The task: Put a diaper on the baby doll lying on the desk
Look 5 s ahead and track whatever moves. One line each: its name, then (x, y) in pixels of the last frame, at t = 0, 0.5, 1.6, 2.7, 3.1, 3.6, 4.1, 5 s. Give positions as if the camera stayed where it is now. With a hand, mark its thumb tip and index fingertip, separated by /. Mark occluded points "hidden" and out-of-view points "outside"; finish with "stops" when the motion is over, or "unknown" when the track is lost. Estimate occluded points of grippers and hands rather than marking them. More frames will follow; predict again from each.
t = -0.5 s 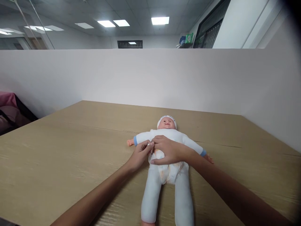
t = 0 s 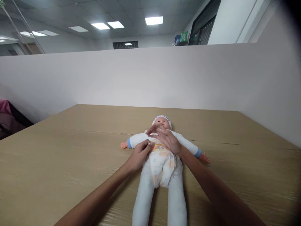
white diaper with orange print: (162, 164) (163, 164) (162, 168) stops
left hand: (154, 142)/(148, 151) (156, 144)/(149, 151) (149, 193)/(153, 190) (159, 187)/(150, 173) (159, 189)/(147, 175) unknown
right hand: (160, 130)/(153, 130) (160, 130)/(152, 131) (179, 207)/(172, 203) (170, 183)/(182, 176) (168, 184)/(173, 184) (171, 178)/(168, 176) (172, 179)/(167, 172) (174, 175)/(172, 177)

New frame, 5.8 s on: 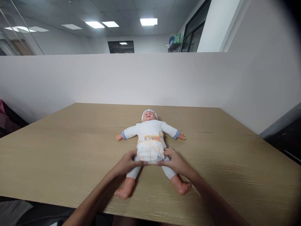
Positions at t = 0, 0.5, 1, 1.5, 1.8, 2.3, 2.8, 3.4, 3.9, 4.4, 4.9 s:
left hand: (147, 163)/(149, 155) (146, 165)/(145, 156) (146, 165)/(146, 157) (146, 164)/(146, 159) (146, 164)/(147, 159) (144, 160)/(148, 152) (141, 149)/(147, 148) (139, 148)/(139, 150) (138, 132)/(138, 130) unknown
right hand: (156, 162)/(157, 160) (156, 161)/(156, 158) (156, 167)/(156, 157) (156, 165)/(159, 160) (156, 163)/(157, 157) (158, 159)/(156, 155) (161, 150)/(155, 148) (162, 149)/(160, 150) (162, 135)/(162, 131) (160, 131)/(159, 132) (159, 131)/(159, 132)

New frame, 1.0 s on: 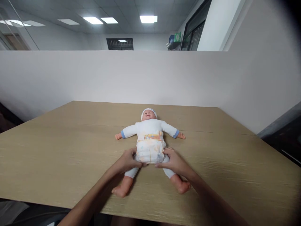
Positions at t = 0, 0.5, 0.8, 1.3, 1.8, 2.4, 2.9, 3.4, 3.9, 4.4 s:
left hand: (145, 165)/(146, 157) (145, 164)/(145, 159) (145, 163)/(146, 159) (143, 159)/(148, 151) (140, 148)/(146, 148) (138, 147)/(139, 149) (137, 131)/(137, 129) unknown
right hand: (155, 166)/(155, 156) (156, 165)/(158, 159) (156, 162)/(156, 157) (157, 159)/(156, 155) (160, 150)/(155, 147) (162, 149)/(159, 149) (162, 134)/(161, 130) (159, 130)/(159, 132) (158, 130)/(159, 131) (176, 124)/(176, 125)

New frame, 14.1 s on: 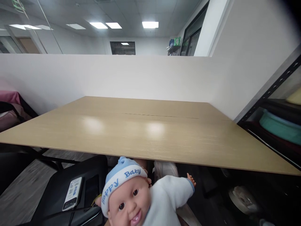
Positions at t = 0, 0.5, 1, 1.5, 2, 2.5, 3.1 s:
baby doll in white outfit: hidden hidden (157, 130) (154, 114) (154, 108) (154, 103) (154, 103)

